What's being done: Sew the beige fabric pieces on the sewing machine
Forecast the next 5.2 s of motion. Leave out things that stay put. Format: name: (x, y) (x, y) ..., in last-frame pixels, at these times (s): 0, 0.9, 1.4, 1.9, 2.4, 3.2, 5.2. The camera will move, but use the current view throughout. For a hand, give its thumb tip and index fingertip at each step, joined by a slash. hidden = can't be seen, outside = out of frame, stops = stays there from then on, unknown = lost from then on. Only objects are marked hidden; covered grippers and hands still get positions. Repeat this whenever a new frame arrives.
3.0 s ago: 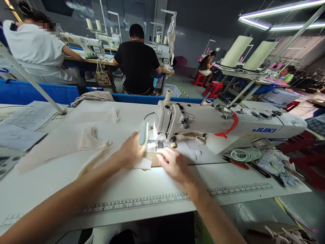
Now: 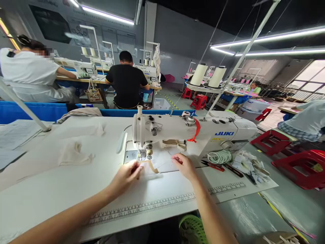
sheer beige fabric piece: hidden (68, 157) (63, 167) (75, 185) (107, 183) (109, 181) (113, 160)
small white fabric strip: (173, 160) (166, 161) (130, 171) (131, 171) (134, 166) (135, 165) (142, 155)
left hand: (143, 165)/(138, 172) (78, 156)/(75, 160) (84, 169)/(84, 167) (110, 165)/(105, 169) (130, 164)/(129, 167) (130, 163)/(128, 167) (135, 167)/(138, 162)
right hand: (174, 160)/(172, 159) (171, 159)/(169, 157) (139, 175)/(135, 176) (134, 176)/(134, 171) (137, 175)/(135, 167) (140, 172)/(135, 166) (150, 150)/(153, 159)

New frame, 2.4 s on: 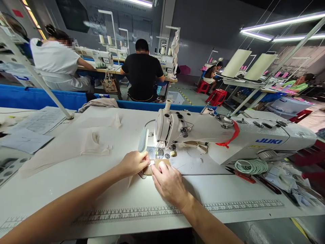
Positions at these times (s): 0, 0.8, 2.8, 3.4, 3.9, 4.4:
sheer beige fabric piece: (123, 178) (126, 175) (130, 154) (130, 153) (121, 166) (120, 188)
small white fabric strip: (152, 164) (153, 163) (160, 153) (159, 155) (151, 157) (142, 165)
left hand: (147, 162)/(146, 165) (148, 160)/(145, 164) (153, 166)/(155, 160) (152, 163)/(156, 159) (140, 154)/(141, 158) (133, 167)/(129, 172)
right hand: (154, 174)/(152, 166) (158, 172)/(153, 165) (169, 150)/(171, 159) (168, 150)/(171, 158) (161, 163)/(159, 169) (143, 166)/(141, 161)

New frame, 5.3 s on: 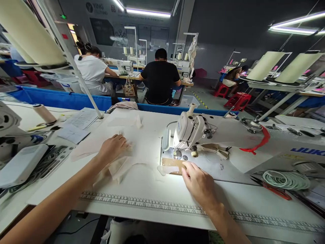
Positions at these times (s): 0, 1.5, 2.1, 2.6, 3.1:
sheer beige fabric piece: (122, 169) (122, 169) (122, 169) (125, 162) (126, 160)
sheer beige fabric piece: (109, 144) (154, 176) (154, 177) (143, 169) (142, 161)
small white fabric strip: (172, 169) (174, 161) (173, 161) (174, 160) (178, 156)
left hand: (126, 142)/(125, 146) (170, 159)/(167, 161) (168, 158)/(167, 160) (170, 170)/(172, 168) (171, 164)/(172, 163)
right hand: (186, 168)/(183, 168) (185, 173)/(175, 169) (181, 170)/(174, 163) (182, 169)/(174, 161) (190, 164)/(183, 159)

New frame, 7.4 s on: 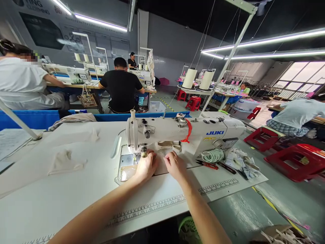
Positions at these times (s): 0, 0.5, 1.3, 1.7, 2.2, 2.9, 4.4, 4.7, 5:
sheer beige fabric piece: hidden hidden hidden (53, 170) (54, 169) (91, 194) (101, 172) (103, 173) (103, 170)
small white fabric strip: (161, 157) (162, 158) (162, 163) (161, 162) (151, 165) (131, 170) (132, 169) (129, 171) (137, 162)
left hand: (156, 158)/(156, 157) (156, 160)/(156, 157) (115, 168)/(113, 172) (75, 162)/(76, 164) (65, 163)/(64, 162) (127, 170)/(122, 173) (124, 175)/(130, 177) (123, 180)/(130, 177) (130, 173)/(134, 171)

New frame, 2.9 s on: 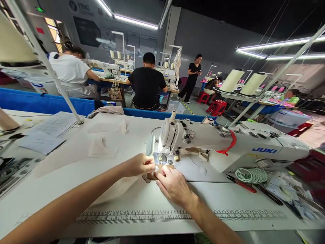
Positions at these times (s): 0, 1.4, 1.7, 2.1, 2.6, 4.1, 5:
sheer beige fabric piece: (123, 184) (130, 165) (131, 166) (131, 163) (132, 163) hidden (116, 181)
small white fabric strip: (157, 169) (159, 168) (156, 170) (162, 162) (164, 162) (162, 162) (159, 183)
left hand: (156, 169)/(150, 171) (152, 174)/(157, 177) (150, 178)/(156, 176) (156, 173)/(159, 170) (158, 172)/(159, 169) unknown
right hand: (158, 180)/(159, 180) (159, 178)/(159, 179) (160, 177)/(158, 176) (173, 166)/(169, 164) (173, 166)/(168, 167) (173, 160)/(173, 168) (157, 170)/(156, 176)

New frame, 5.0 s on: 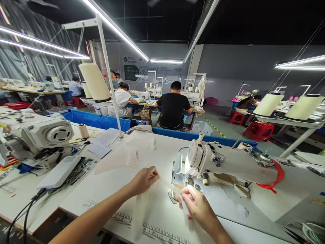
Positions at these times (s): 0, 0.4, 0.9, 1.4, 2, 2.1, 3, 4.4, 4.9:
sheer beige fabric piece: (145, 193) (131, 184) stops
sheer beige fabric piece: hidden (126, 160) (126, 162) (147, 203) (167, 200) (168, 200) (165, 199) (156, 191) (155, 184)
small white fabric strip: (186, 207) (179, 192) (182, 191) (181, 192) (187, 192) (189, 191) (186, 189) (187, 185) (191, 186)
left hand: (158, 176)/(155, 180) (145, 174)/(144, 173) (141, 162)/(141, 166) (154, 184)/(150, 189) (183, 191)/(182, 191) (184, 190)/(183, 189) (181, 188)/(178, 188) unknown
right hand: (184, 191)/(182, 198) (190, 191)/(190, 199) (197, 196)/(195, 199) (198, 205)/(185, 195) (193, 205)/(182, 199) (193, 205)/(182, 197) (199, 204)/(189, 197) (201, 198)/(190, 189) (205, 198)/(196, 193)

